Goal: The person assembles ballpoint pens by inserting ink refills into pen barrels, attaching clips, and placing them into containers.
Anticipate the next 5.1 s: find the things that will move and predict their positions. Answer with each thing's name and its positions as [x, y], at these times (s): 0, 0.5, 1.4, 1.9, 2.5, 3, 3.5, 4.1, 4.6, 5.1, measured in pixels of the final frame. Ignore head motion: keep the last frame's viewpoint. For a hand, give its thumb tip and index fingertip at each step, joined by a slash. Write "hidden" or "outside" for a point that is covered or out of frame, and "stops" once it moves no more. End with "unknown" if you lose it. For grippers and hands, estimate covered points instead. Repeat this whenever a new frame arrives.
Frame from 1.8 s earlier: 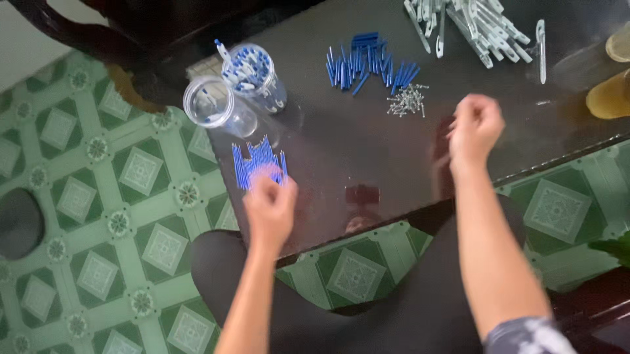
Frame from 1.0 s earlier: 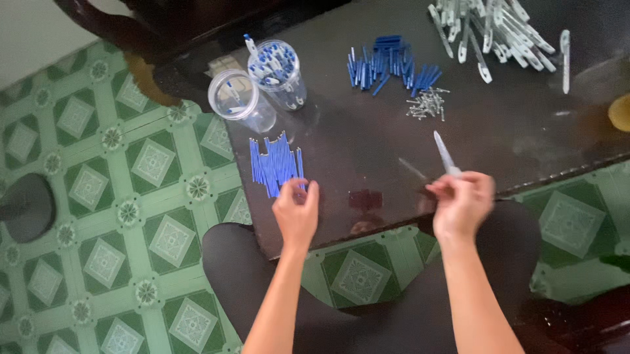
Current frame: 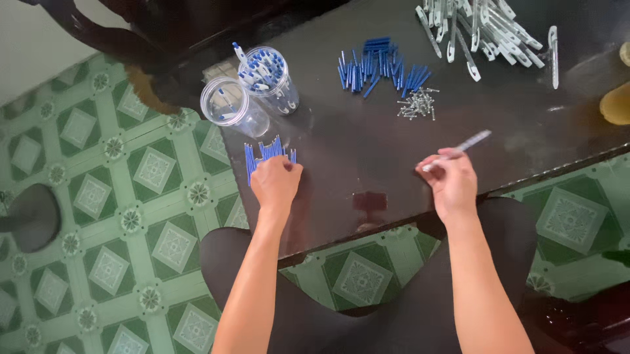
clear pen barrel with white clip: [457, 150] [445, 98] [375, 178] [360, 184] [376, 178] [374, 180] [348, 202] [317, 194] [287, 196] [285, 187]
dark blue pen plunger: [371, 88] [371, 88] [371, 88] [371, 88] [371, 88] [371, 88] [371, 88] [371, 88] [374, 143] [323, 230]
left hand: [292, 170]/[290, 175] [332, 217]/[337, 217] [340, 218]/[345, 215] [340, 215]/[344, 214] [338, 219]/[341, 219] [340, 220]/[342, 219] [335, 216]/[344, 209] [319, 210]/[324, 212] [291, 206]/[298, 207] [293, 198]/[299, 198]
right hand: [439, 160]/[440, 151] [429, 115]/[436, 113] [351, 197]/[348, 192] [347, 206]/[344, 198] [369, 183]/[363, 176] [365, 186]/[361, 180] [338, 214]/[348, 198] [362, 133]/[358, 123] [375, 148]/[373, 146] [337, 240]/[332, 238]

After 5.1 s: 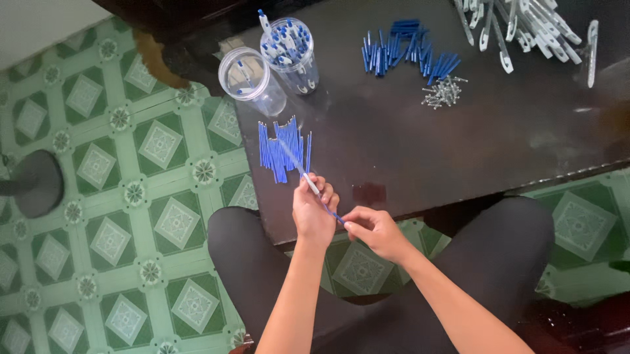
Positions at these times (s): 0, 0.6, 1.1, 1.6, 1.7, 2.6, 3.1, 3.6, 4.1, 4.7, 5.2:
clear pen barrel with white clip: [299, 168] [309, 166] [315, 184] [333, 195] [338, 199] [322, 198] [325, 195] [326, 192] [325, 193] [323, 198] [322, 198]
dark blue pen plunger: [335, 215] [339, 216] [350, 207] hidden hidden hidden hidden hidden hidden hidden hidden
left hand: [306, 180]/[312, 181] [316, 181]/[322, 181] [330, 196]/[339, 190] [349, 208]/[351, 199] [351, 211]/[355, 203] [345, 208]/[346, 199] [349, 208]/[350, 200] [346, 204]/[348, 198] [346, 205]/[352, 204] stops
right hand: [347, 226]/[342, 224] [350, 224]/[345, 227] [359, 209]/[355, 199] [352, 215]/[358, 210] [351, 221]/[358, 214] [359, 212]/[355, 217] [356, 211]/[352, 218] [355, 212]/[355, 212] [354, 210]/[353, 212] [360, 210]/[356, 211] [359, 208]/[353, 208]

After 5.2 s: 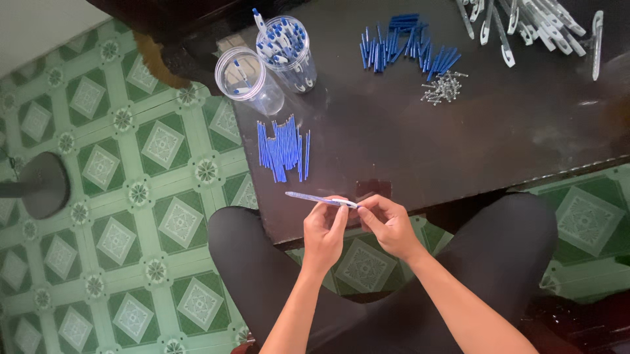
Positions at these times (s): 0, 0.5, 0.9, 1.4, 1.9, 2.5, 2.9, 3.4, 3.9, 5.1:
clear pen barrel with white clip: [321, 199] [322, 199] [323, 200] [321, 199] [320, 199] [319, 198] [240, 131] hidden hidden hidden
left hand: [343, 208]/[349, 203] [345, 207]/[350, 204] [346, 209]/[352, 206] [345, 210]/[350, 203] [323, 201]/[326, 194] [343, 206]/[333, 188] [252, 161]/[246, 135] [219, 88]/[196, 74] [308, 204]/[310, 208] [309, 204]/[309, 209]
right hand: [358, 208]/[352, 208] [358, 209]/[355, 207] [358, 209]/[354, 211] [358, 207]/[352, 210] [363, 203]/[358, 204] [354, 209]/[350, 207] [362, 202]/[355, 198] [365, 197]/[357, 195] [361, 196]/[355, 195] [361, 199]/[357, 199]

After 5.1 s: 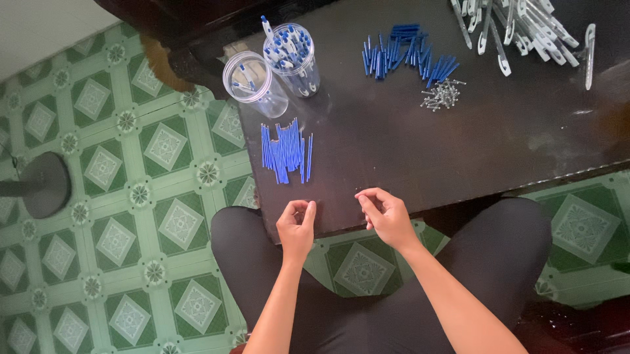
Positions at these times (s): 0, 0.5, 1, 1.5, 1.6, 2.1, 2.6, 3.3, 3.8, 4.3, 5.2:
clear plastic cup with a few pens: [254, 84] [254, 84] [254, 84] [254, 84] [254, 84] [254, 84] [251, 85] [232, 100] [241, 93] [241, 106] [248, 117]
left hand: [312, 204]/[311, 209] [312, 204]/[312, 209] [314, 205]/[314, 209] [320, 201]/[322, 209] [322, 203]/[322, 208] [291, 175]/[284, 179] [266, 104]/[222, 62] [241, 128]/[204, 87] [252, 121]/[212, 73] [255, 128]/[211, 101] [259, 142]/[223, 122]
right hand: [362, 199]/[358, 199] [362, 200]/[358, 200] [363, 202]/[358, 201] [362, 205]/[358, 209] [361, 204]/[358, 211] [354, 204]/[352, 207] [356, 207]/[354, 211] stops

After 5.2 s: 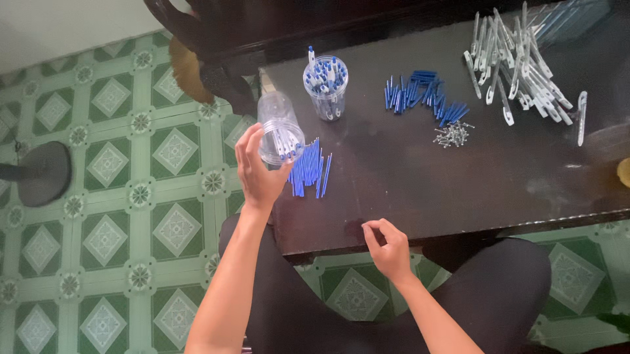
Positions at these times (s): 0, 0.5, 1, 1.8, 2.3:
clear plastic cup with a few pens: [280, 131] [277, 129] [272, 129] [315, 190] [312, 191]
left hand: [287, 154]/[262, 131] [285, 153]/[267, 124] [280, 150]/[269, 122] [326, 213]/[324, 193] [322, 210]/[318, 190]
right hand: [365, 227]/[362, 231] [366, 226]/[362, 230] [365, 226]/[362, 229] [342, 210]/[334, 203] [346, 219]/[343, 207]

